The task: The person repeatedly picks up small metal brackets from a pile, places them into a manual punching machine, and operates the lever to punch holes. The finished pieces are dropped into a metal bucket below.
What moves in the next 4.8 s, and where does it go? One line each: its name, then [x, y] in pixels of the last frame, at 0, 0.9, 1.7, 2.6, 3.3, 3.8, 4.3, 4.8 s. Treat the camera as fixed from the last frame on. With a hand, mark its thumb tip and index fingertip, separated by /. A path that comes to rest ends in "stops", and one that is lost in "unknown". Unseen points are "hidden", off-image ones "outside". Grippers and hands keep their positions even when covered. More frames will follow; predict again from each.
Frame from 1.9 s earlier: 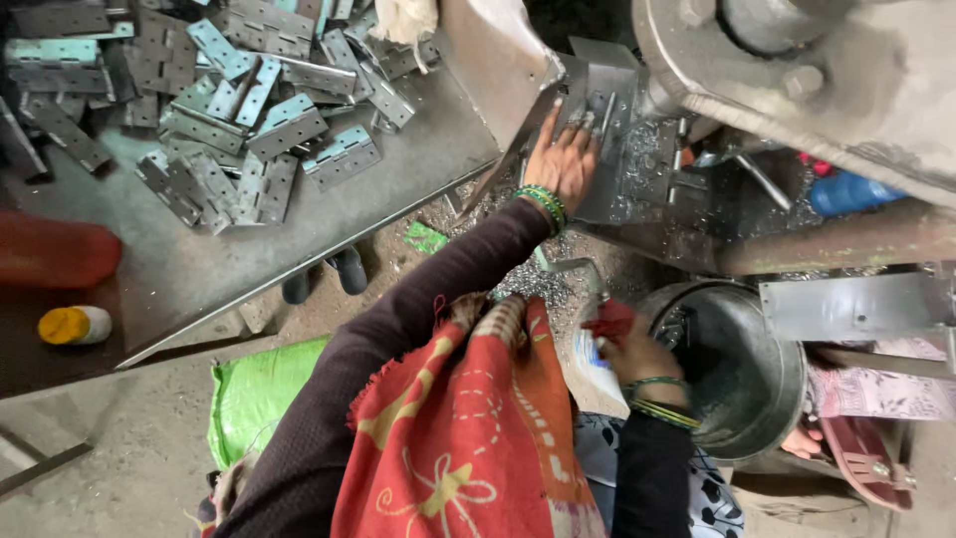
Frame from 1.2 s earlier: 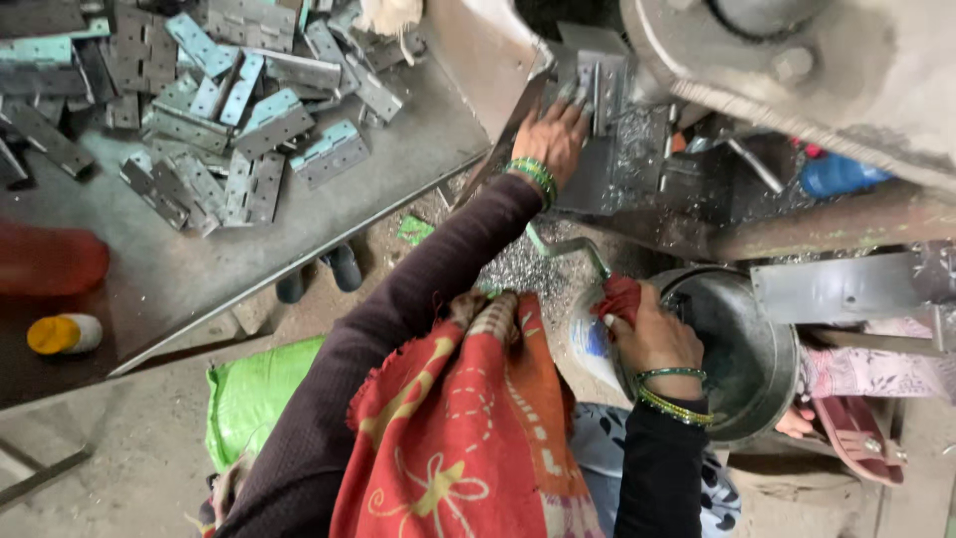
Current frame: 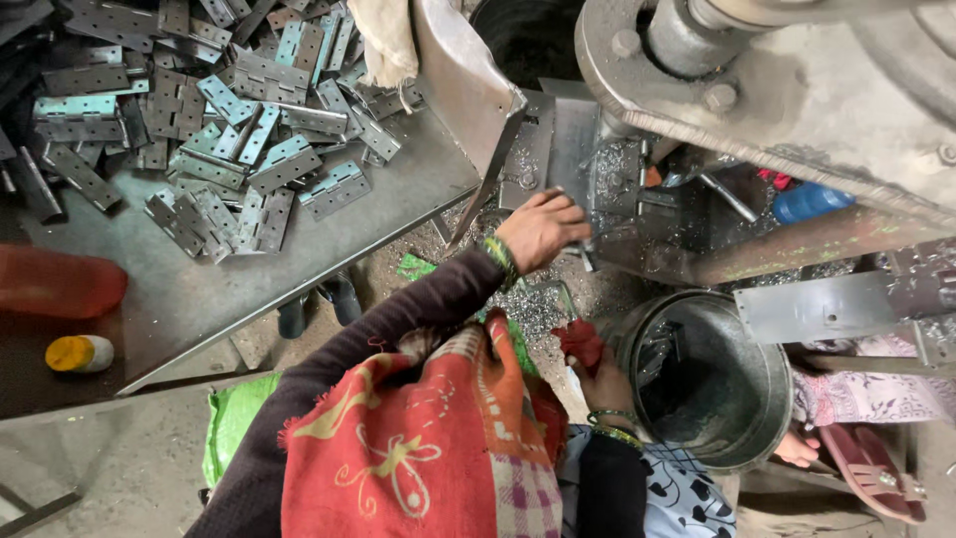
crank lever with red cloth grip: [577, 332] [601, 317] [585, 332] [595, 326] [606, 319] [587, 334] stops
steel hinge bracket: [580, 239] [573, 201] [572, 188] [576, 169] [580, 146] [583, 134] [581, 138] hidden
left hand: [564, 233]/[593, 223] [560, 224]/[563, 183] [556, 217]/[561, 185] [560, 197]/[570, 167] [569, 181]/[573, 157] [564, 179]/[573, 148] [557, 195]/[568, 165] [575, 215]/[571, 173]
right hand: [567, 356]/[598, 346] [600, 344]/[631, 309] [575, 353]/[607, 322] [591, 355]/[621, 321] [610, 354]/[639, 322] [577, 359]/[608, 332] [571, 358]/[600, 337] [573, 355]/[606, 324]

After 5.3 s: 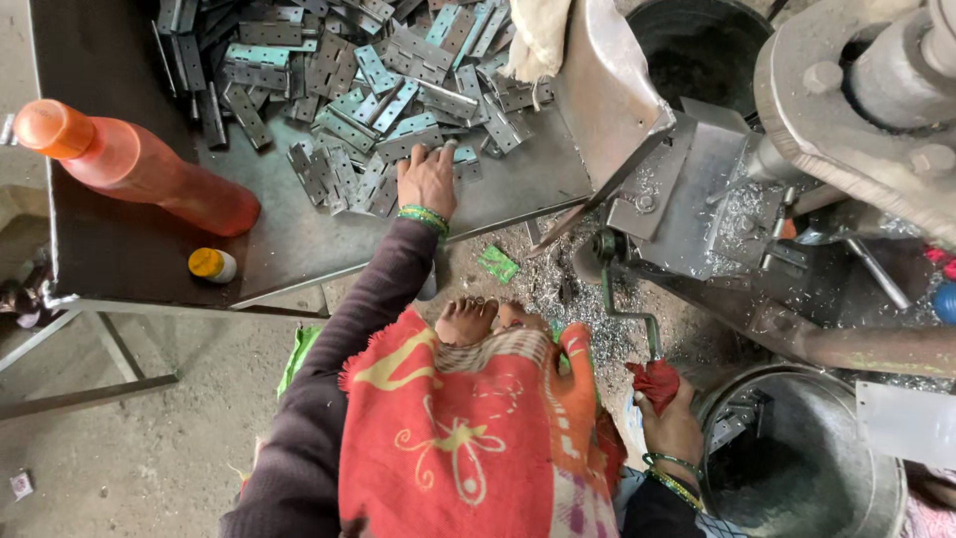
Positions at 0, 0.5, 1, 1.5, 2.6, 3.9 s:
steel hinge bracket: [462, 161] [493, 195] [494, 190] [477, 182] [462, 211] [697, 217]
left hand: [446, 174]/[453, 144] [485, 200]/[472, 163] [480, 202]/[476, 177] [477, 208]/[484, 164] [448, 202]/[470, 188] [666, 254]/[686, 218]

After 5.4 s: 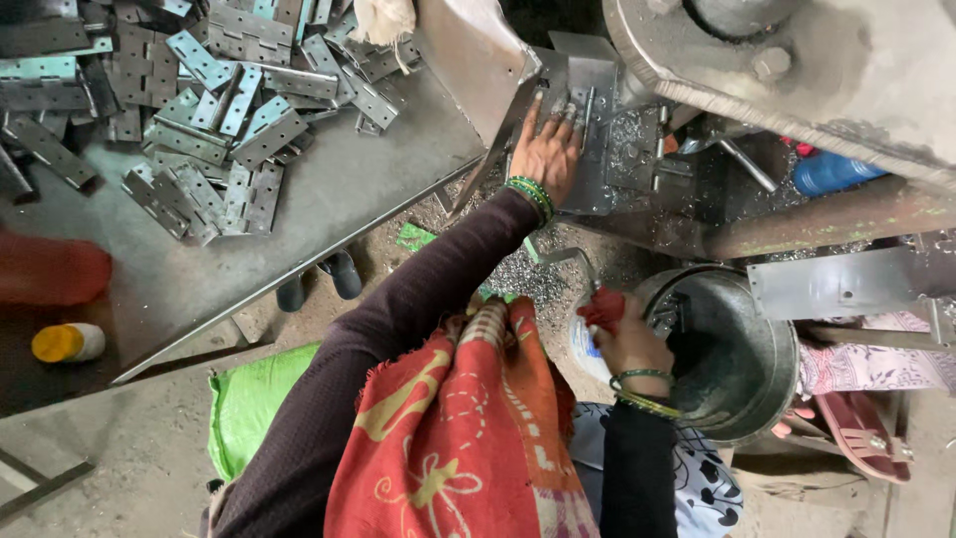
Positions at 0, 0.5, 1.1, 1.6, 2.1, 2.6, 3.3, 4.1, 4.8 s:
steel hinge bracket: [586, 123] [586, 122] [591, 99] [591, 104] [591, 99] [586, 217] [574, 164] [578, 163] [585, 144]
left hand: [573, 147]/[577, 120] [565, 151]/[576, 122] [574, 136]/[584, 103] [571, 135]/[583, 100] [575, 131]/[592, 100] [555, 211]/[574, 200] [570, 203]/[574, 152] [560, 190]/[571, 154] [567, 174]/[578, 137]
right hand: [594, 330]/[625, 301] [606, 325]/[639, 295] [607, 334]/[637, 305] [600, 339]/[628, 307] [581, 338]/[613, 305] [574, 325]/[609, 301] [575, 328]/[608, 305] [595, 331]/[625, 308] [604, 328]/[636, 310]

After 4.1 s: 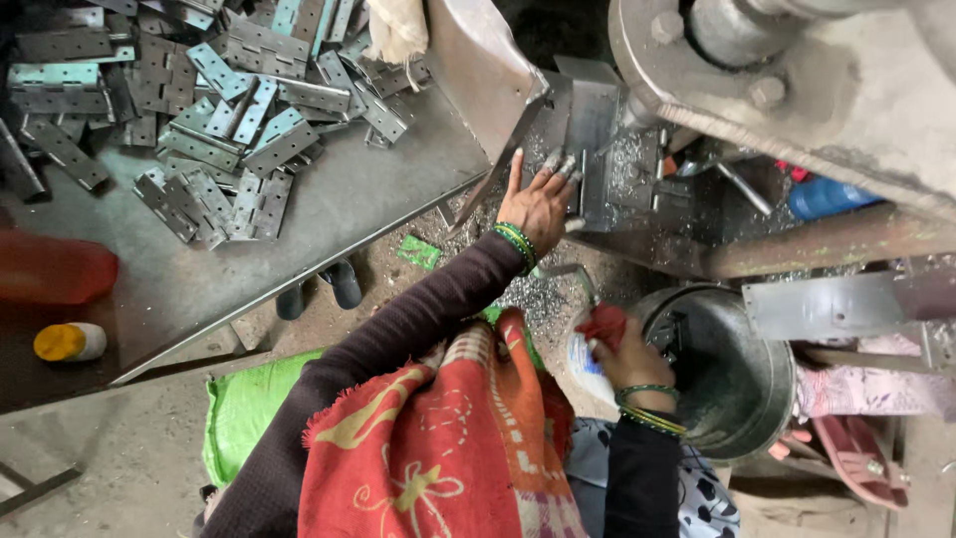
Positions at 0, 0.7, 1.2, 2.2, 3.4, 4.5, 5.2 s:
crank lever with red cloth grip: [600, 315] [605, 314] [603, 314] [588, 325] [585, 320] stops
steel hinge bracket: [580, 182] [586, 165] [589, 150] [594, 120] hidden hidden hidden
steel hinge bracket: hidden hidden hidden hidden hidden [251, 185] [306, 195]
left hand: [561, 208]/[573, 174] [569, 192]/[580, 157] [566, 185]/[580, 150] [575, 165]/[583, 135] [557, 207]/[565, 182] [323, 207]/[265, 195] [289, 215]/[300, 182]
right hand: [593, 348]/[623, 326] [602, 345]/[634, 328] [601, 347]/[631, 323] [575, 342]/[607, 323] [573, 341]/[604, 312] [566, 336]/[600, 306] [568, 339]/[603, 314]

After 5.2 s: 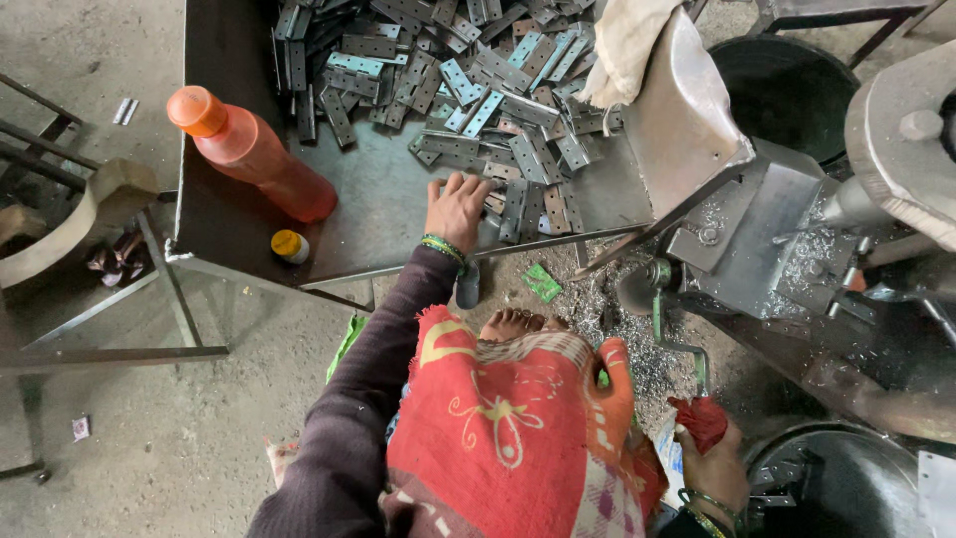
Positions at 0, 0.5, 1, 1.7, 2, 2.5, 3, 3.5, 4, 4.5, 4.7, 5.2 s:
crank lever with red cloth grip: [701, 411] [697, 413] [696, 419] [693, 419] [732, 412] [717, 419] [696, 420] [694, 425] [724, 412] [691, 412] [692, 413] [730, 408]
steel hinge bracket: [490, 202] [531, 205] [741, 282] [750, 267] [754, 264] [761, 249] [766, 234] [776, 219] [756, 296] [764, 269] [733, 274] [750, 261]
left hand: [470, 214]/[490, 189] [512, 201]/[534, 190] [685, 285]/[717, 291] [725, 290]/[748, 250] [718, 296]/[742, 257] [726, 276]/[751, 238] [735, 264]/[762, 235] [762, 242]/[777, 217] [723, 331]/[737, 279] [743, 289]/[754, 264] [737, 340]/[756, 307] [737, 300]/[749, 245]
right hand: [678, 427]/[727, 419] [675, 430]/[724, 422] [673, 438]/[721, 432] [673, 436]/[720, 421] [721, 440]/[763, 435] [695, 442]/[741, 431] [674, 431]/[723, 417] [668, 444]/[714, 426] [701, 431]/[750, 420] [671, 429]/[717, 423] [668, 435]/[713, 425] [711, 437]/[756, 427]

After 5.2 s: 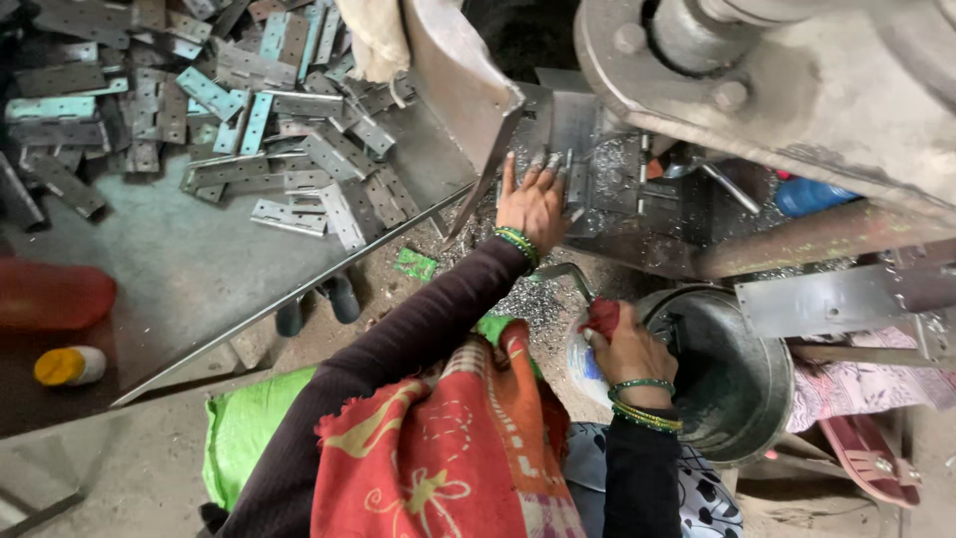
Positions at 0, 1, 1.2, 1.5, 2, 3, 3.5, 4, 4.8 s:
crank lever with red cloth grip: [599, 309] [593, 319] [600, 313] [584, 327] [582, 327] [603, 314] [603, 314] [589, 326] [576, 323]
steel hinge bracket: [568, 179] [573, 164] [572, 168] [572, 163] [573, 164] [575, 150] [578, 136] [576, 131] hidden
left hand: [571, 217]/[562, 165] [558, 202]/[563, 169] [553, 207]/[557, 178] [559, 205]/[564, 172] [568, 208]/[563, 172] [560, 186]/[566, 154] [564, 178]/[570, 151] [549, 198]/[566, 166] [382, 194]/[347, 150]
right hand: [593, 340]/[622, 316] [584, 344]/[615, 320] [589, 336]/[624, 316] [572, 340]/[607, 317] [569, 342]/[603, 318] [594, 344]/[626, 320] [602, 352]/[632, 320] [577, 351]/[611, 317] [563, 345]/[599, 320]

